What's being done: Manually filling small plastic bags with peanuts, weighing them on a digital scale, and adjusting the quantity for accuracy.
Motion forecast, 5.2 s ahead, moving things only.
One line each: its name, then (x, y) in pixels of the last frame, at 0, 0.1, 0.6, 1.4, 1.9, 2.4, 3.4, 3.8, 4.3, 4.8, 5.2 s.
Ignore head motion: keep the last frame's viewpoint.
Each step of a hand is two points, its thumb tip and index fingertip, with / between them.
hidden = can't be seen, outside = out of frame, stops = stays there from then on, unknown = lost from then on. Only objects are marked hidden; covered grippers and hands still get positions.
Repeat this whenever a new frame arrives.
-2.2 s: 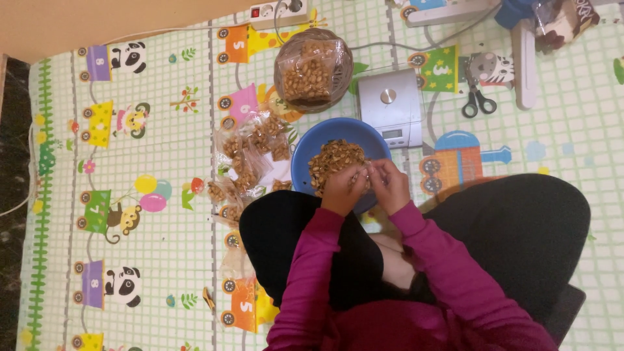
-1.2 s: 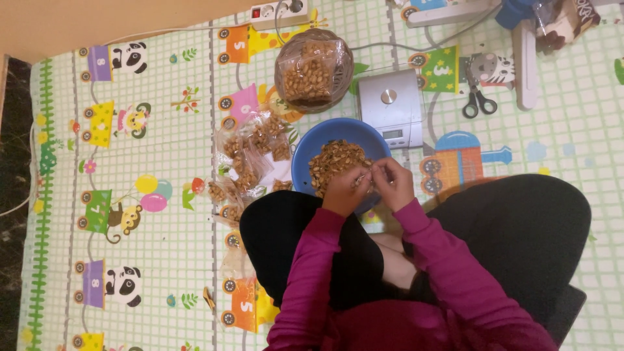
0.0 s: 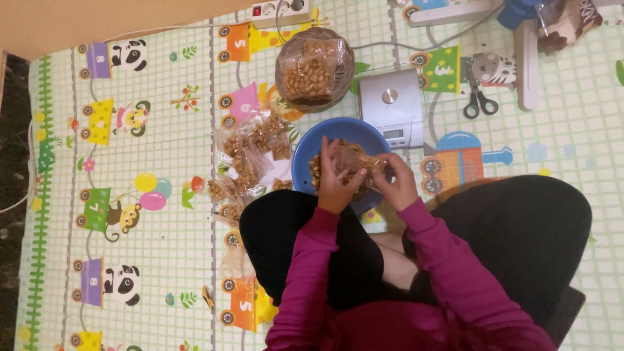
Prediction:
small clear bag filled with peanuts: (357, 160) (359, 164) (366, 167) (366, 168) (367, 172) (365, 169) (365, 164) (366, 163) (367, 162) stops
left hand: (365, 169)/(326, 138) (365, 168)/(343, 137) (364, 168)/(360, 157) (366, 168)/(361, 158) (365, 169)/(360, 161) (364, 167)/(359, 159) (363, 167)/(357, 156) (368, 170)/(358, 155) (366, 169)/(357, 157) (365, 169)/(356, 153) (369, 171)/(363, 159)
right hand: (371, 172)/(373, 158) (371, 173)/(371, 160) (369, 172)/(371, 159) (369, 172)/(372, 169) (371, 169)/(370, 170) (363, 175)/(370, 179) (373, 167)/(370, 168) (373, 167)/(373, 166) (368, 173)/(374, 167) (364, 174)/(368, 164) (372, 171)/(374, 166)

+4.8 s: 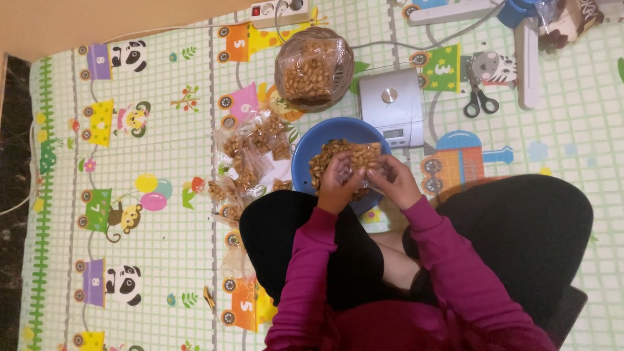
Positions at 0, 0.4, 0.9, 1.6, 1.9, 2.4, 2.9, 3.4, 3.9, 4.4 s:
small clear bag filled with peanuts: (365, 158) (370, 159) (367, 161) (368, 164) (367, 167) (367, 163) (363, 164) (363, 166) stops
left hand: (365, 169)/(356, 152) (369, 171)/(362, 159) (368, 170)/(361, 161) (366, 170)/(365, 169) (372, 174)/(366, 163) (361, 168)/(342, 147) (357, 165)/(343, 148) (354, 161)/(356, 152) (358, 165)/(354, 152) (356, 165)/(355, 158)
right hand: (363, 174)/(368, 164) (371, 171)/(373, 165) (370, 169)/(371, 164) (369, 172)/(374, 165) (372, 169)/(372, 161) (380, 166)/(380, 157) (374, 168)/(373, 163) (368, 172)/(369, 163) (368, 174)/(368, 168) (369, 173)/(363, 173)

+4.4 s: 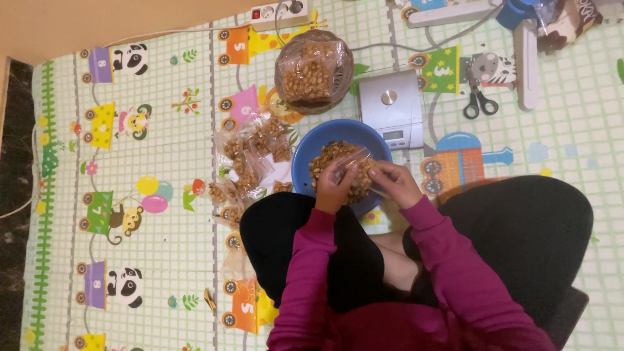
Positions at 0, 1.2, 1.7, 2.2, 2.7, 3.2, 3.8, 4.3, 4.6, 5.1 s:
small clear bag filled with peanuts: (363, 171) (363, 171) (361, 166) (361, 161) (361, 159) (360, 158) (361, 160) (371, 168) (376, 167) (368, 86)
left hand: (357, 166)/(355, 158) (360, 166)/(359, 162) (356, 164)/(353, 155) (365, 170)/(357, 158) (365, 169)/(357, 158) (367, 171)/(356, 155) (370, 172)/(359, 157) (370, 174)/(363, 161) (372, 174)/(368, 158) (354, 160)/(356, 150)
right hand: (370, 173)/(364, 174) (371, 169)/(368, 165) (367, 172)/(368, 163) (365, 175)/(366, 167) (367, 173)/(371, 168) (368, 171)/(367, 172) (368, 170)/(369, 169) (377, 164)/(376, 155) (383, 157)/(384, 154) (379, 86)/(380, 85)

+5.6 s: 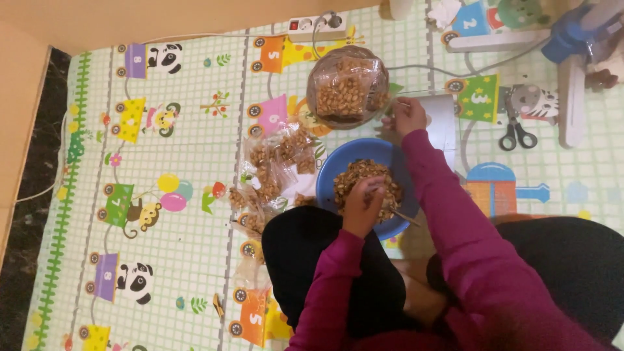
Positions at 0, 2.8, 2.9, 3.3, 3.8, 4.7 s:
right hand: (393, 108)/(395, 100) (448, 191)/(459, 194) (442, 220)/(457, 196) (454, 196)/(467, 194) (451, 203)/(459, 200) (454, 204)/(460, 203)

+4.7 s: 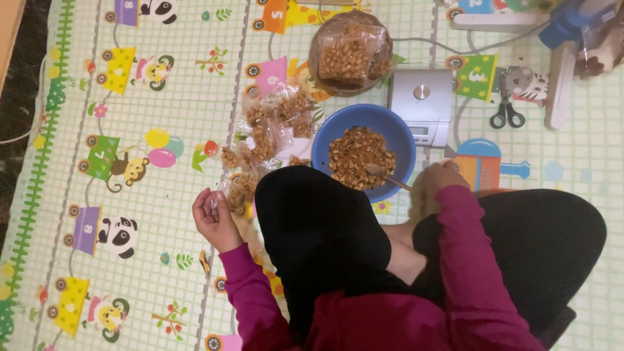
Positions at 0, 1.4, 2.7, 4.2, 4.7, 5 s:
small empty clear zip bag: (214, 204) (383, 174) (366, 174) (331, 220) (337, 217) (341, 207)
blue bowl of peanuts: (364, 153) (364, 153) (363, 153) (405, 237) (411, 234) (420, 229)
left hand: (219, 193)/(204, 190) (389, 170)/(385, 151) (384, 185)/(374, 151) (345, 235)/(346, 202) (350, 232)/(355, 200) (354, 226)/(359, 193)
right hand: (437, 168)/(442, 169) (397, 175)/(394, 168) (401, 164)/(405, 160) (472, 251)/(459, 235) (480, 251)/(468, 231) (490, 249)/(477, 227)

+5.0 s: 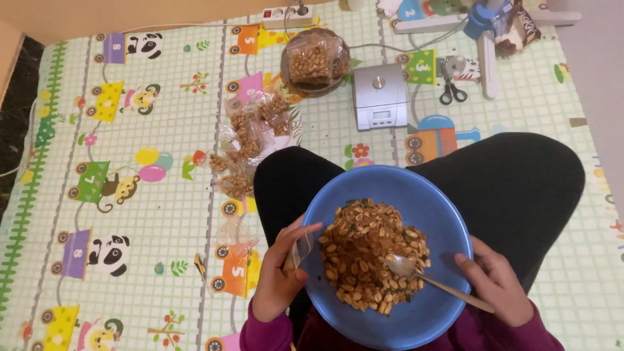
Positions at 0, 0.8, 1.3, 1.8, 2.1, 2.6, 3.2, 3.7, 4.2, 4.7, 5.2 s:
small empty clear zip bag: (300, 250) (303, 232) (323, 188) (335, 171) (352, 172) (354, 169) (345, 168) (349, 175) (357, 165) stops
blue bowl of peanuts: (387, 256) (385, 242) (383, 193) (383, 182) (375, 177) (381, 174) (387, 177) (388, 190) (395, 186) stops
metal spoon: (435, 283) (435, 283) (435, 283) (435, 283) (435, 283) (404, 196) (419, 183) (425, 187) (424, 181) (393, 191) (386, 197)
left hand: (311, 273)/(321, 228) (300, 257)/(320, 213) (337, 189)/(336, 173) (353, 168)/(339, 152) (371, 177)/(357, 155) (374, 174)/(353, 148) (361, 166)/(343, 153) (364, 177)/(347, 162) (374, 166)/(358, 147) stops
right hand: (464, 260)/(450, 238) (454, 253)/(443, 228) (435, 201)/(430, 187) (422, 195)/(425, 184) (416, 192)/(419, 181) (416, 205)/(418, 201) (430, 188)/(429, 180) (440, 192)/(431, 188) (444, 186)/(433, 181) (395, 203)/(389, 193) (398, 203)/(385, 199)

